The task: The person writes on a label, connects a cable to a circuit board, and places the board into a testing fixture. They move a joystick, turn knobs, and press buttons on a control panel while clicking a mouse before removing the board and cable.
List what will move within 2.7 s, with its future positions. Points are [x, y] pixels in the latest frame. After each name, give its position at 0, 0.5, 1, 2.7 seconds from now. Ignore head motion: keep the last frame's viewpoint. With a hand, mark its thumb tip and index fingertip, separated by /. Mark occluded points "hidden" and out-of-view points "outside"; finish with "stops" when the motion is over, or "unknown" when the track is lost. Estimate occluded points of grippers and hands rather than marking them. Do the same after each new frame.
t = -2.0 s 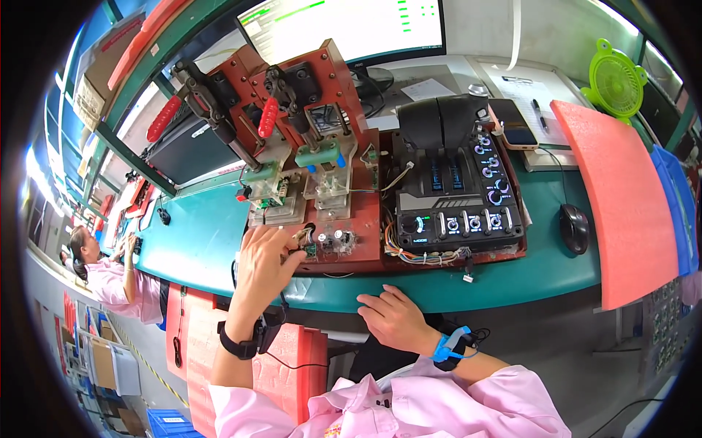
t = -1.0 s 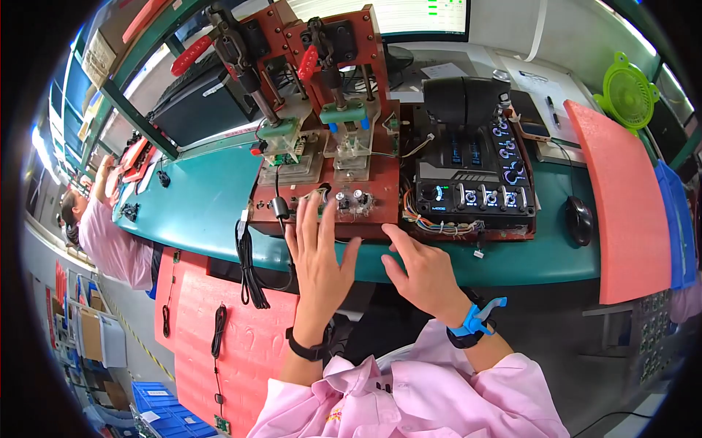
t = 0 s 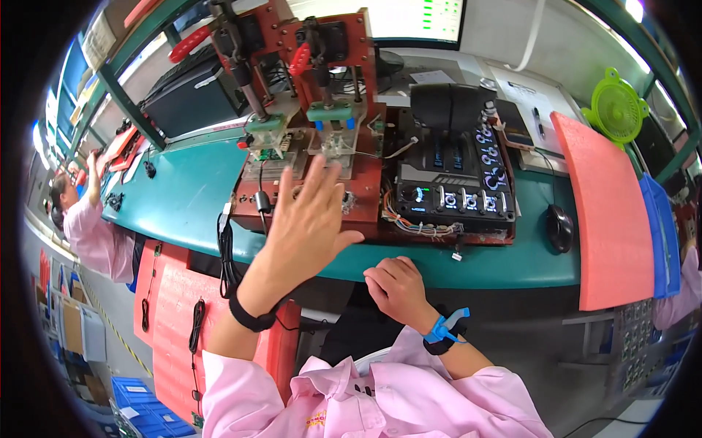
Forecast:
left hand: [356, 239]/[337, 185] [349, 235]/[342, 188] [355, 255]/[358, 225] [369, 257]/[356, 262]
right hand: [372, 279]/[371, 276] [372, 282]/[371, 278] [408, 295]/[407, 291] [430, 196]/[444, 194]

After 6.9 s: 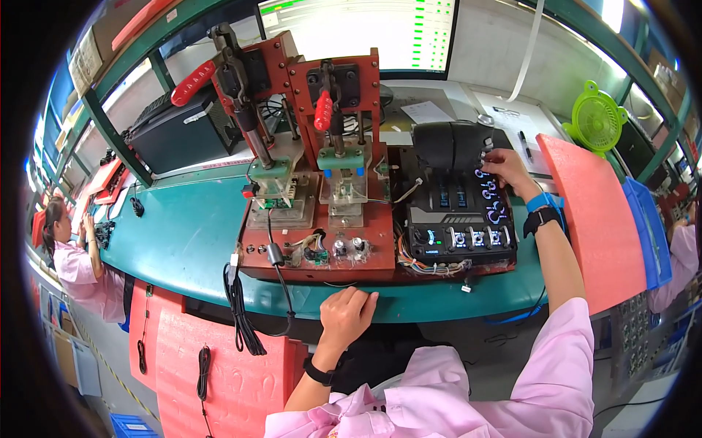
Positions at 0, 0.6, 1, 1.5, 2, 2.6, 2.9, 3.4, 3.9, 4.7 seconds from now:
black throttle lever, plain grip: [433, 143] [433, 143] [421, 143] [439, 161] [432, 146] [429, 144] [429, 144] [424, 140] [424, 135] [428, 135]
black throttle lever with side buttons: [469, 143] [469, 143] [461, 137] [482, 142] [470, 141] [482, 164] [479, 153] [466, 135] stops
right hand: [482, 167]/[482, 164] [451, 108]/[454, 103] [392, 115]/[411, 118] [399, 140]/[425, 138] [410, 176]/[415, 127] [432, 198]/[452, 142] [436, 216]/[454, 156] [386, 127]/[410, 125] [392, 116]/[406, 124] [397, 117]/[408, 122]

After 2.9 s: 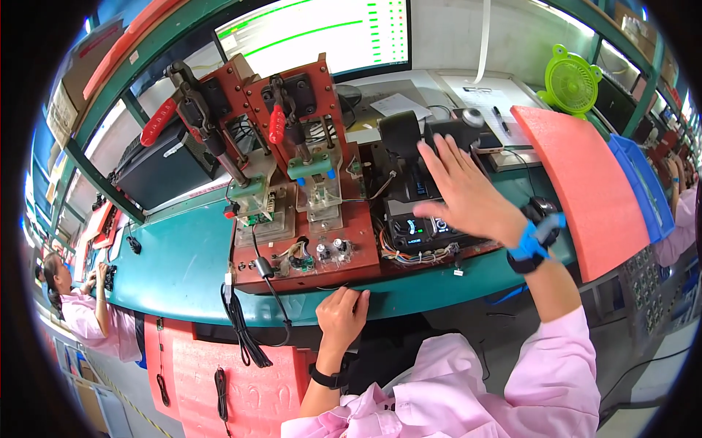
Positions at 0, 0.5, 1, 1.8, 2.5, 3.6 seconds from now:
black throttle lever with side buttons: [452, 135] [437, 121] stops
right hand: [415, 205]/[424, 142] [357, 126]/[381, 120] [361, 114]/[377, 119] [366, 114]/[379, 117] [379, 98]/[387, 104] [541, 207]/[544, 195]

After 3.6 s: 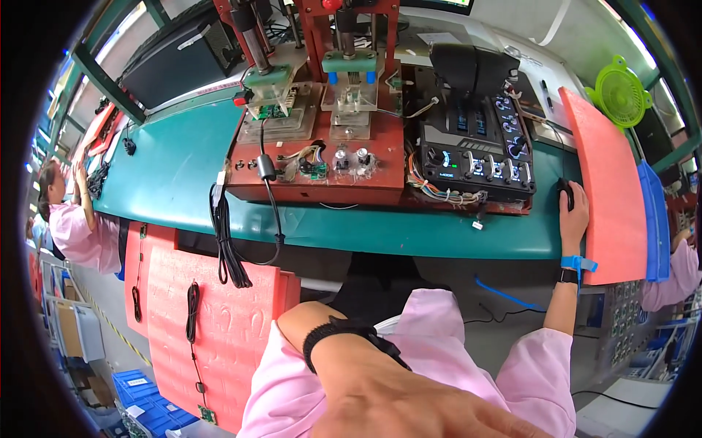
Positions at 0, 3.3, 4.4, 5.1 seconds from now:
left hand: outside/[479, 415] [408, 233]/[404, 229] [411, 232]/[403, 229] [408, 232]/[394, 235]
right hand: [565, 192]/[572, 182] [566, 208]/[573, 194] unknown

